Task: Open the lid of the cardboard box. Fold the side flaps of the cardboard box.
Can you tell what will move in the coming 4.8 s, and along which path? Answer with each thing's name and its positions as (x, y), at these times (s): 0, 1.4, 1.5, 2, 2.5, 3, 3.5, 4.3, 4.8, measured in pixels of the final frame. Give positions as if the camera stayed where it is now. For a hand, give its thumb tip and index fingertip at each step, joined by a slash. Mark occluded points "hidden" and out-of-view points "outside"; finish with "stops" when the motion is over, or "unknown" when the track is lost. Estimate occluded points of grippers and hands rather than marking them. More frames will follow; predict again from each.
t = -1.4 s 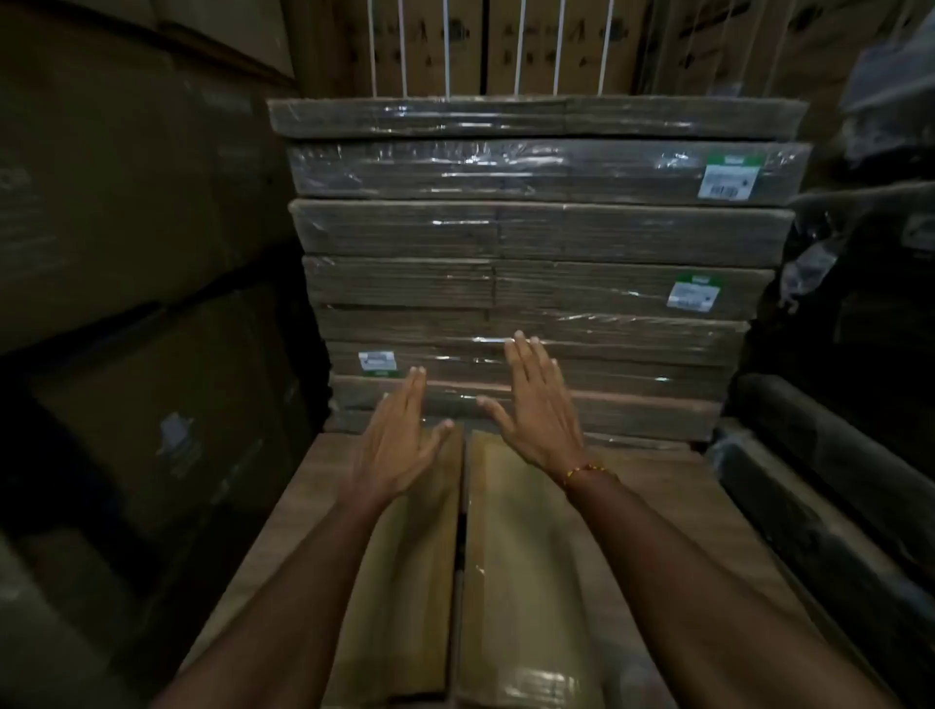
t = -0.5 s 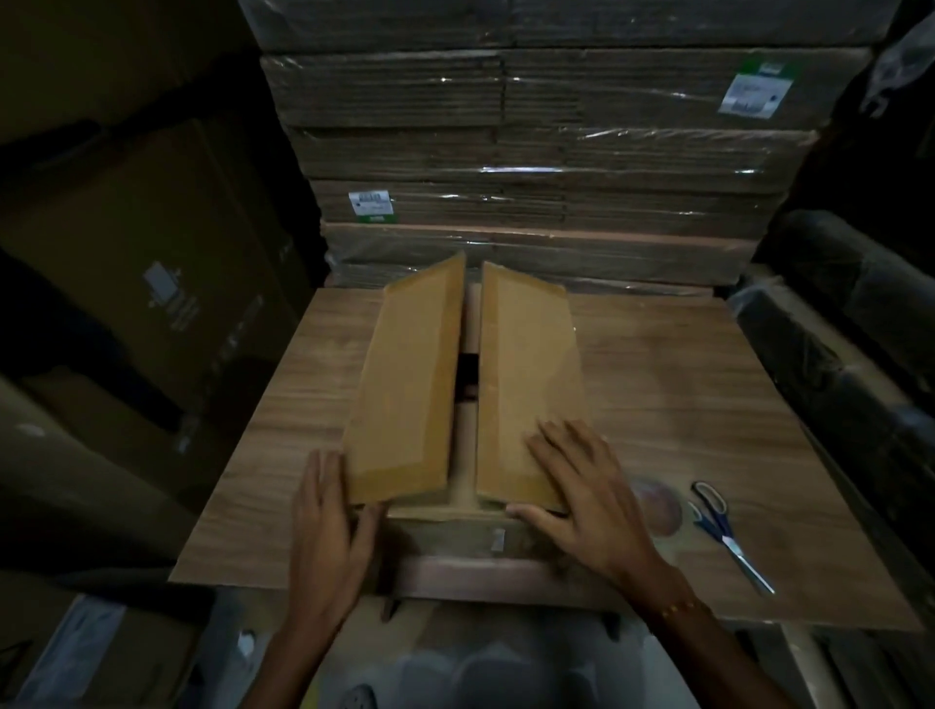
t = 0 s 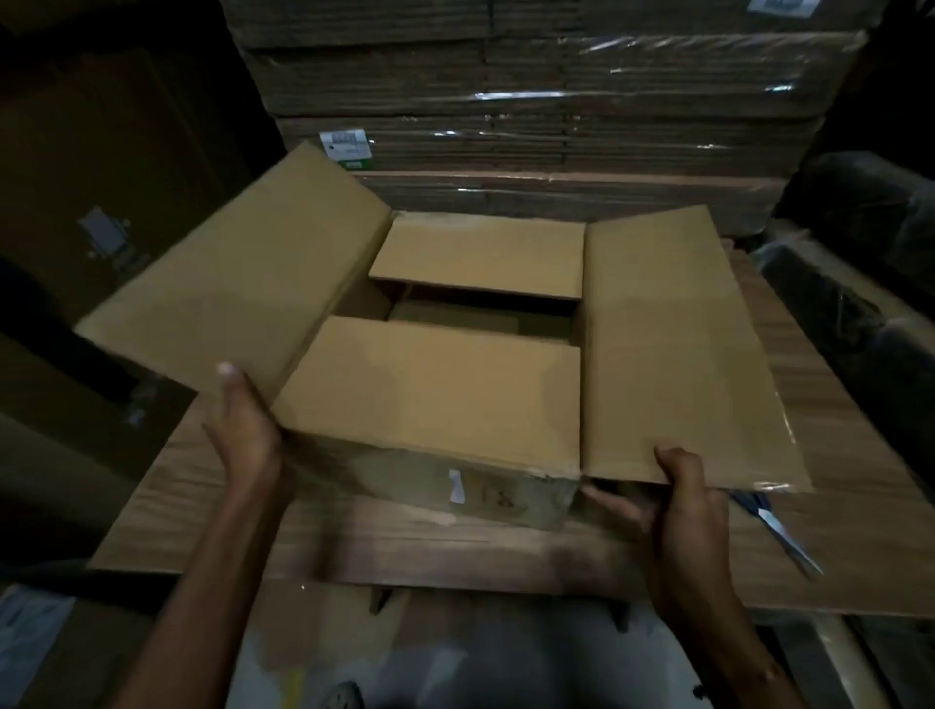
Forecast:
brown cardboard box: (460, 358) (463, 556) (465, 591) (443, 555) (449, 541) (451, 546) (456, 568) (462, 583) (456, 549)
left hand: (221, 366)/(237, 372) (491, 409)/(434, 358) (403, 501)/(348, 487) (360, 624)/(337, 588) (449, 543)/(453, 472) (428, 533)/(461, 488) (426, 532)/(471, 529) (446, 594)/(475, 529) (402, 579)/(352, 504)
right hand: (658, 446)/(662, 421) (563, 542)/(545, 542) (564, 543)/(547, 540) (529, 557)/(516, 525) (529, 561)/(513, 556) (530, 564)/(506, 589) (536, 566)/(512, 588) (527, 565)/(488, 604) (524, 552)/(505, 528)

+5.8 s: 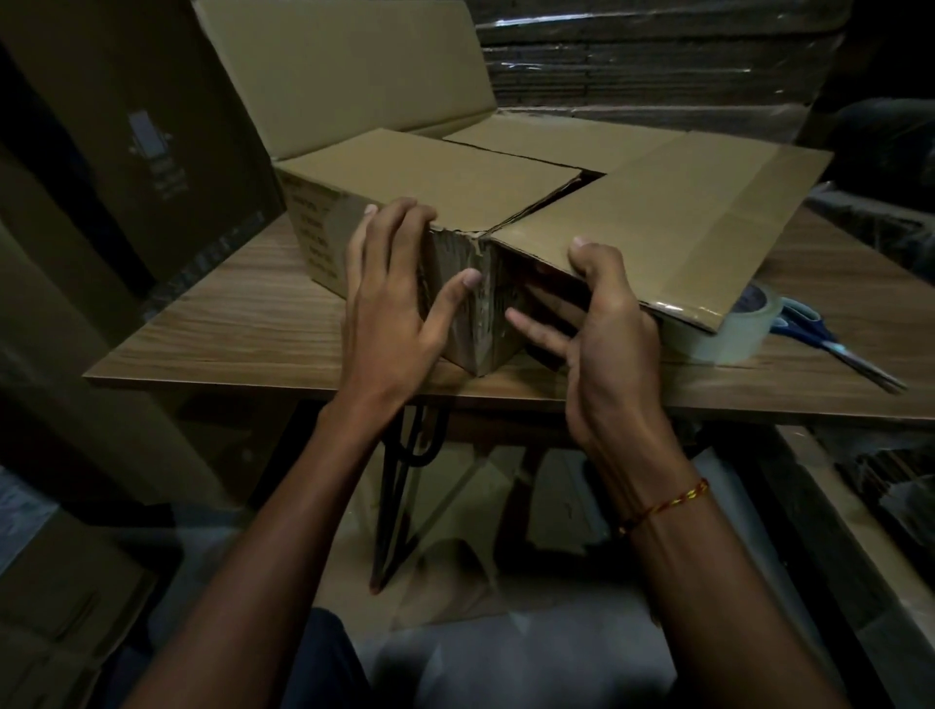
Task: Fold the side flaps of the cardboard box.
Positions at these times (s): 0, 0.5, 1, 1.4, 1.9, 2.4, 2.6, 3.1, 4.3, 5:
brown cardboard box: (482, 205) (476, 202) (470, 203) (468, 199) (465, 189) (458, 193) (457, 189) (448, 193) (451, 185) (453, 185)
left hand: (471, 267)/(433, 213) (487, 280)/(434, 206) (515, 304)/(425, 197) (493, 276)/(432, 206) (503, 267)/(429, 205) (491, 301)/(407, 232) (501, 293)/(408, 231) (466, 274)/(408, 226) (508, 295)/(432, 217) (500, 306)/(431, 220)
right hand: (571, 242)/(556, 248) (557, 229)/(537, 241) (557, 220)/(536, 239) (555, 220)/(529, 243) (511, 194)/(495, 198) (458, 302)/(471, 213) (463, 247)/(472, 216) (453, 287)/(478, 212) (489, 265)/(475, 203) (488, 252)/(474, 217)

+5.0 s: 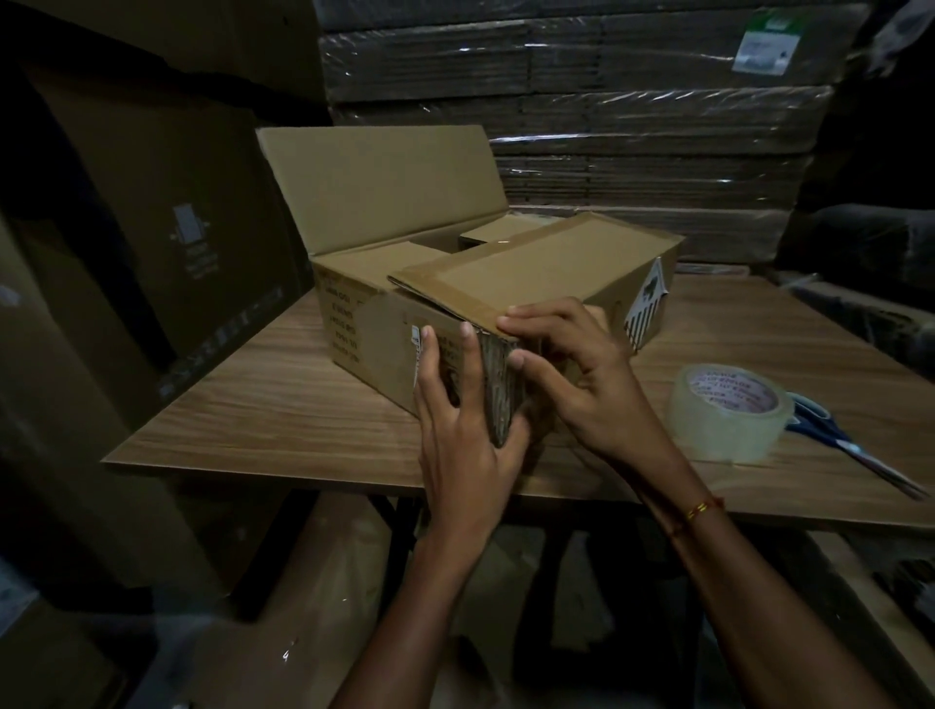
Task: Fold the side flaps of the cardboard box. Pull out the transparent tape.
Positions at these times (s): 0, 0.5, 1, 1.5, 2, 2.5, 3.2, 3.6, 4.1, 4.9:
roll of transparent tape: (729, 411) (729, 411) (729, 411) (731, 412) (714, 407) (708, 423) (692, 434) (693, 433) (699, 435) (673, 432)
left hand: (522, 403)/(460, 325) (512, 406)/(474, 328) (516, 429)/(456, 347) (690, 455)/(669, 443) (763, 434)/(718, 437) (720, 458)/(703, 465) (681, 458)/(662, 469) (672, 458)/(660, 469) (701, 475)/(710, 493) (695, 478)/(672, 483)
right hand: (514, 356)/(500, 323) (506, 400)/(506, 323) (569, 395)/(586, 318) (829, 438)/(790, 382) (800, 453)/(743, 398) (774, 452)/(724, 425) (723, 460)/(713, 450) (719, 458)/(710, 445) (689, 513)/(714, 504) (731, 483)/(721, 431)

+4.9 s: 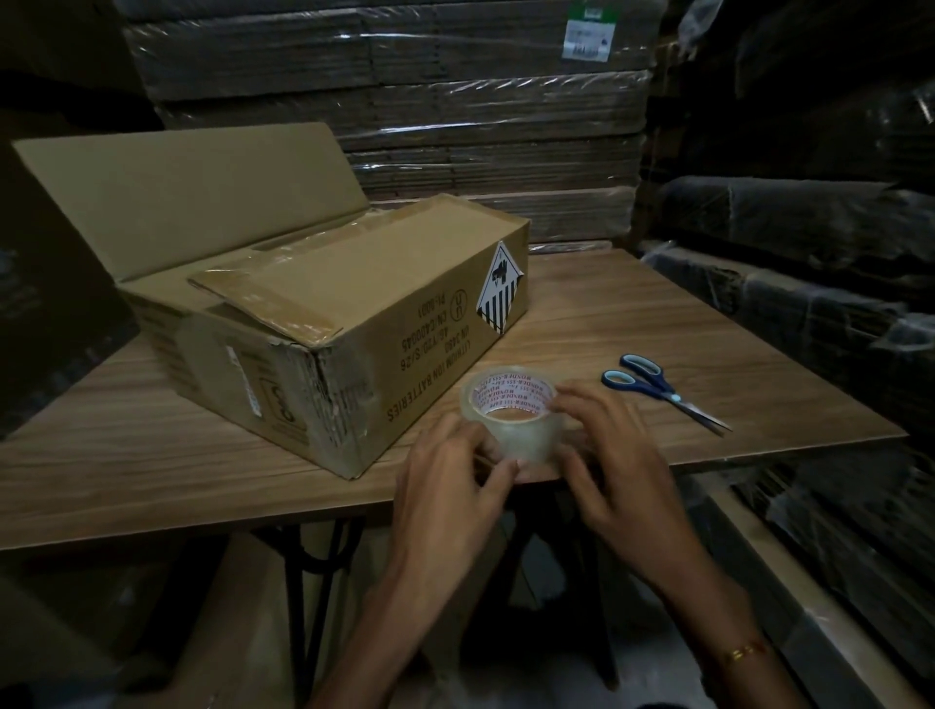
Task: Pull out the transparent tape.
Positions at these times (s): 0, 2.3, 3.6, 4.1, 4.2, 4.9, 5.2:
roll of transparent tape: (513, 412) (505, 429) (527, 413) stops
left hand: (524, 455)/(505, 464) (509, 516)/(518, 502) (500, 453)/(489, 470) (496, 453)/(489, 438) (493, 448)/(492, 439) (470, 446)/(465, 449) (428, 447)/(426, 453)
right hand: (562, 452)/(546, 405) (552, 510)/(549, 545) (549, 436)/(552, 429) (527, 441)/(536, 425) (529, 436)/(533, 418) (529, 444)/(545, 435) (540, 447)/(564, 442)

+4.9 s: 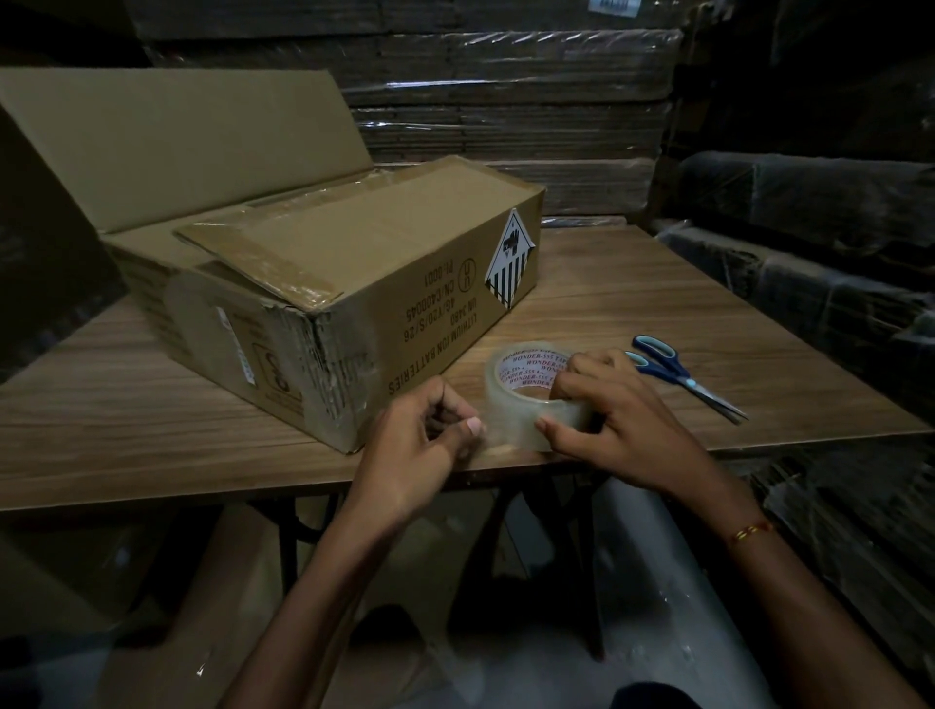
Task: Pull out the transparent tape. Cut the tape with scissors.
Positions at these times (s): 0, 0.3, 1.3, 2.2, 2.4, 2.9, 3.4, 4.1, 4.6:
roll of transparent tape: (536, 393) (541, 397) (586, 417) (608, 413) (609, 413) (590, 411) stops
blue-handled scissors: (684, 379) (684, 379) (684, 379) (684, 379) (684, 379) (684, 379) (678, 359) (593, 269) (521, 298)
left hand: (475, 424)/(470, 428) (430, 424)/(428, 430) (414, 407)/(417, 412) (433, 397)/(436, 401) (441, 402)/(439, 408) (435, 416)/(444, 385) stops
right hand: (538, 425)/(555, 416) (550, 428)/(576, 425) (613, 441)/(607, 432) (631, 443)/(629, 425) (636, 433)/(642, 431) (673, 327)/(660, 330) (626, 320)/(631, 288) (583, 210)/(583, 160) (549, 254)/(544, 209)

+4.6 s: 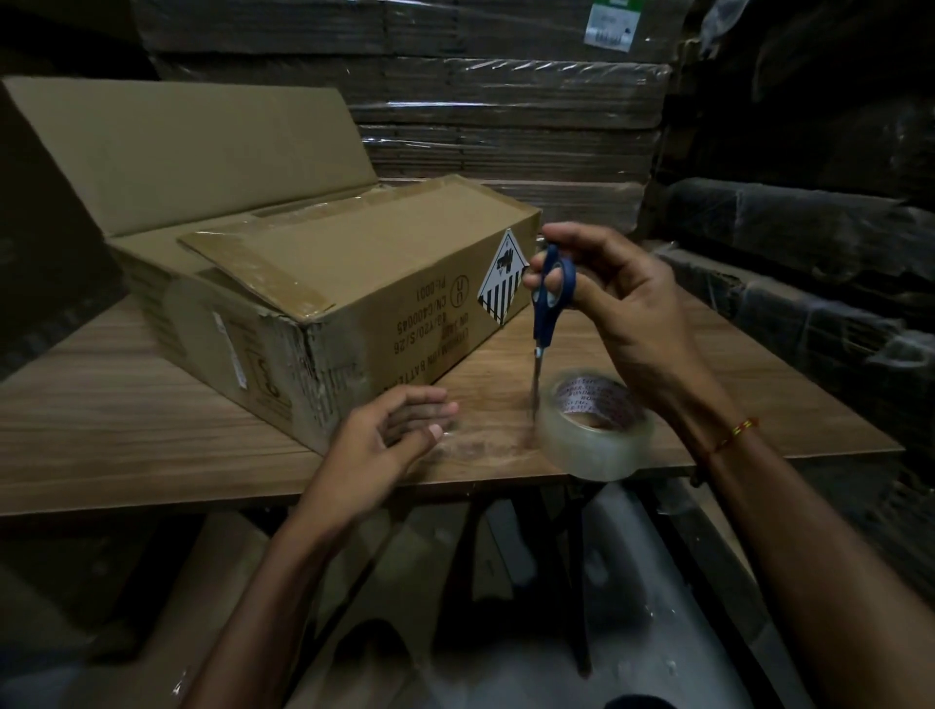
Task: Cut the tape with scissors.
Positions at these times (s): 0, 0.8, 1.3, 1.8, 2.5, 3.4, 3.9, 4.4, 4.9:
blue-handled scissors: (545, 322) (545, 353) (539, 353) (531, 346) (527, 346) (528, 348) (508, 342) (633, 282) (653, 416)
short strip of transparent tape: hidden hidden hidden hidden hidden (457, 450) (387, 477) (378, 496) (393, 516)
left hand: (436, 433)/(445, 401) (437, 433)/(448, 399) (437, 435)/(448, 398) (432, 439)/(435, 437) (444, 442)/(440, 453) (416, 462)/(408, 466) (357, 503)/(340, 507) (366, 525)/(346, 529) (366, 521)/(378, 505)
right hand: (552, 275)/(546, 232) (535, 328)/(537, 265) (525, 319)/(524, 272) (518, 312)/(522, 274) (528, 306)/(524, 275) (521, 309)/(517, 279) (533, 291)/(526, 253) (628, 251)/(644, 216) (597, 365)/(614, 366)

